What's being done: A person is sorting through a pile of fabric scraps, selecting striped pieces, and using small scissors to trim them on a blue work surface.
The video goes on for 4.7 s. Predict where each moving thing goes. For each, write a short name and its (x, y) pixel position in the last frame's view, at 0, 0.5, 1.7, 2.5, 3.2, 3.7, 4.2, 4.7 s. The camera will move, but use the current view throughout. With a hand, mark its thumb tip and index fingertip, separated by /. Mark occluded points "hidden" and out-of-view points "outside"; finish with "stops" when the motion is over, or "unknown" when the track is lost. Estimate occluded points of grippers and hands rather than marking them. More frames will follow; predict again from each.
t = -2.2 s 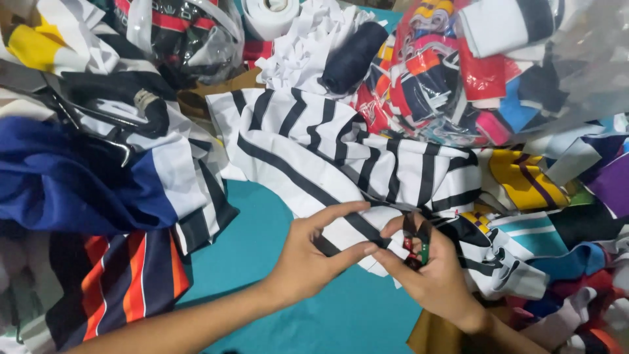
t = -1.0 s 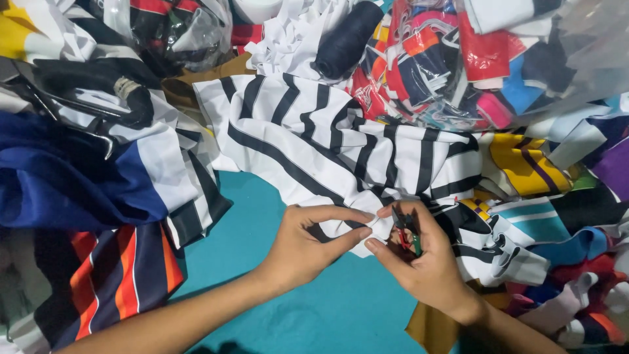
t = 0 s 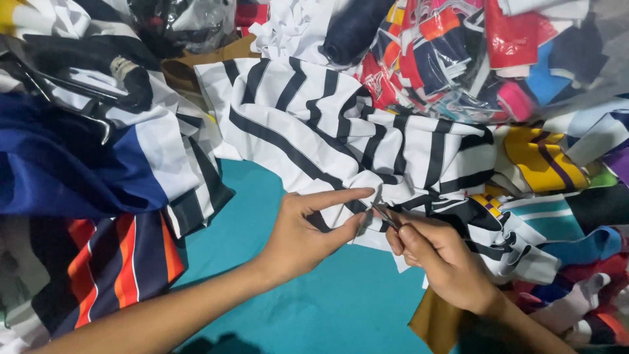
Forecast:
left hand: (365, 215)/(373, 193) (369, 222)/(374, 188) (372, 228)/(379, 194) (376, 237)/(389, 202) stops
right hand: (401, 228)/(393, 251) (396, 238)/(371, 211) (403, 230)/(390, 253) (399, 236)/(400, 262) (399, 236)/(394, 260) (398, 235)/(387, 256) stops

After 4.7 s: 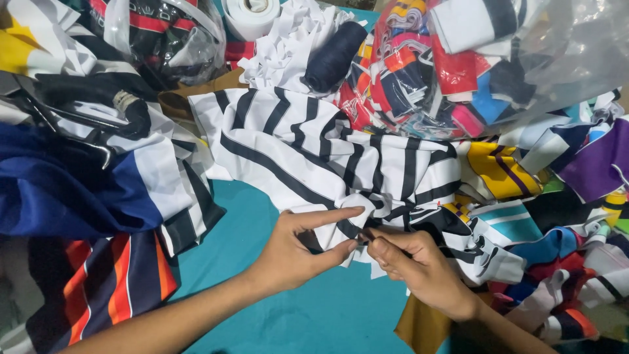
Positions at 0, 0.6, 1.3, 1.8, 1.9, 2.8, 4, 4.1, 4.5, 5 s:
left hand: (355, 242)/(363, 210) (356, 244)/(364, 213) (357, 246)/(365, 213) (356, 244)/(365, 211) (357, 244)/(366, 211) (356, 244)/(365, 211) (356, 243)/(363, 212) (356, 243)/(362, 211) (355, 237)/(359, 202) (345, 220)/(346, 204)
right hand: (376, 243)/(368, 264) (376, 242)/(382, 267) (376, 241)/(375, 264) (375, 241)/(376, 265) (375, 241)/(373, 264) (374, 241)/(370, 263) (373, 240)/(371, 261) (374, 241)/(369, 259) (376, 241)/(355, 227) (385, 233)/(356, 231)

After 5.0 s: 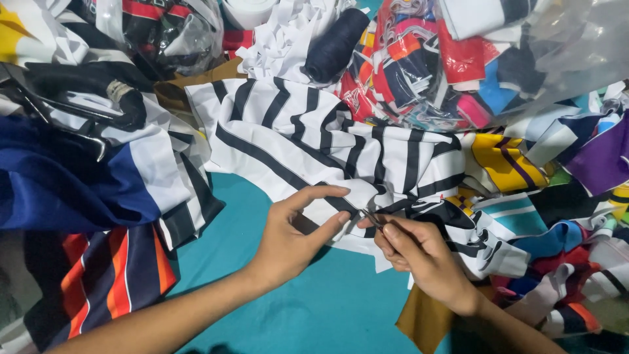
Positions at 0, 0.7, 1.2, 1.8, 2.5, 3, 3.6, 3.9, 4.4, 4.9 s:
small thread snips: (375, 220) (375, 230) stops
left hand: (346, 215)/(347, 198) (354, 228)/(355, 203) (354, 230)/(357, 208) (355, 231)/(356, 209) (356, 236)/(356, 212) stops
right hand: (386, 228)/(357, 225) (373, 243)/(358, 226) (374, 242)/(359, 227) (374, 243)/(363, 222) (376, 242)/(363, 220) (377, 241)/(363, 222) (377, 242)/(365, 221) (377, 242)/(363, 220) (376, 242)/(360, 226) (378, 242)/(362, 212)

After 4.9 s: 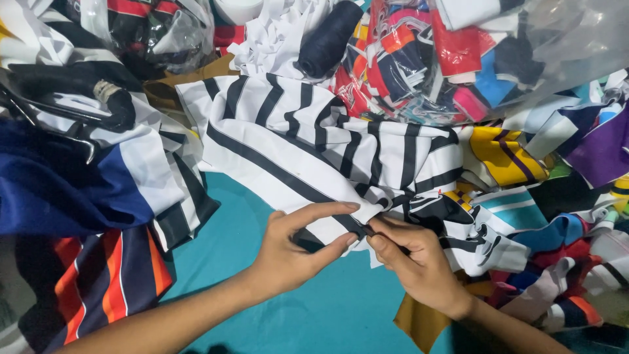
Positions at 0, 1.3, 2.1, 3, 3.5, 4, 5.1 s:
left hand: (354, 237)/(354, 211) (356, 239)/(356, 209) (355, 240)/(355, 209) (355, 241)/(356, 210) (356, 242)/(356, 207) (357, 245)/(358, 208) (359, 252)/(360, 206)
right hand: (375, 239)/(359, 209) (372, 238)/(359, 233) (372, 239)/(358, 213) (372, 240)/(358, 221) (373, 239)/(359, 218) (373, 238)/(357, 235) (371, 239)/(375, 259)

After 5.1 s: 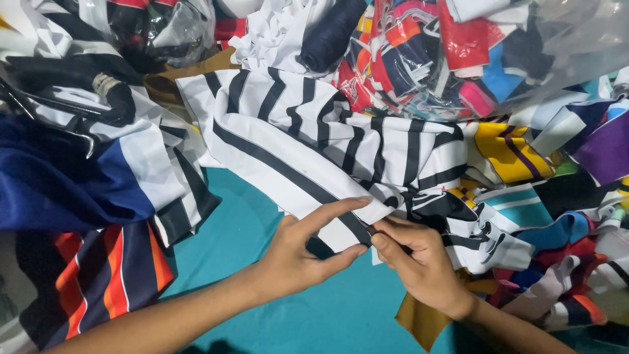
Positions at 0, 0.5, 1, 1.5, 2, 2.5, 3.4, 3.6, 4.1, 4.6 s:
small thread snips: (374, 230) (374, 230) (373, 230) (372, 228) (372, 229) (372, 229) (412, 228) (406, 220) (429, 211) (425, 213)
left hand: (362, 250)/(364, 203) (363, 252)/(364, 200) (362, 253)/(363, 199) (363, 252)/(361, 196) (362, 253)/(364, 196) (362, 255)/(355, 181) (334, 199)/(339, 189) (341, 203)/(345, 185) (369, 255)/(386, 208) (342, 213)/(348, 158)
right hand: (375, 236)/(378, 257) (375, 237)/(368, 251) (376, 236)/(370, 249) (376, 238)/(359, 221) (376, 237)/(361, 235) (376, 237)/(359, 224) (383, 235)/(386, 228) (376, 222)/(380, 198) (392, 215)/(412, 220) (397, 225)/(408, 227)

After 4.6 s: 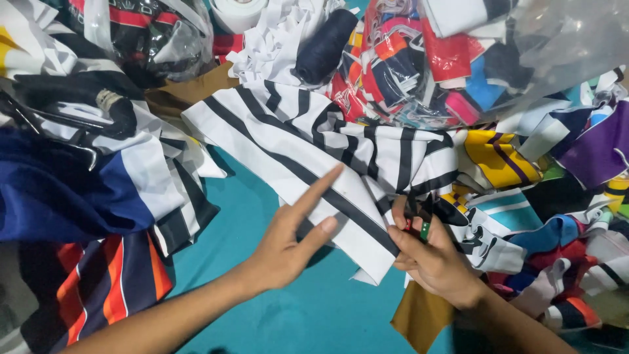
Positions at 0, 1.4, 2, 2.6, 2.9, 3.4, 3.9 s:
black-and-white striped fabric: (324, 172) (287, 163) (284, 163) (285, 163) (283, 164) (277, 164) (276, 163)
small thread snips: (418, 218) (416, 204) (408, 231) (409, 229) (392, 247) (389, 240) (389, 232)
left hand: (333, 219)/(340, 167) (355, 251)/(337, 257) (324, 213)/(316, 155) (346, 233)/(318, 155) (329, 209)/(321, 170) (333, 212)/(341, 190) (332, 212)/(342, 210)
right hand: (390, 231)/(401, 233) (384, 212)/(402, 217) (362, 246)/(391, 247) (373, 255)/(395, 245) (355, 253)/(377, 258) (352, 249)/(369, 250) (360, 232)/(347, 197)

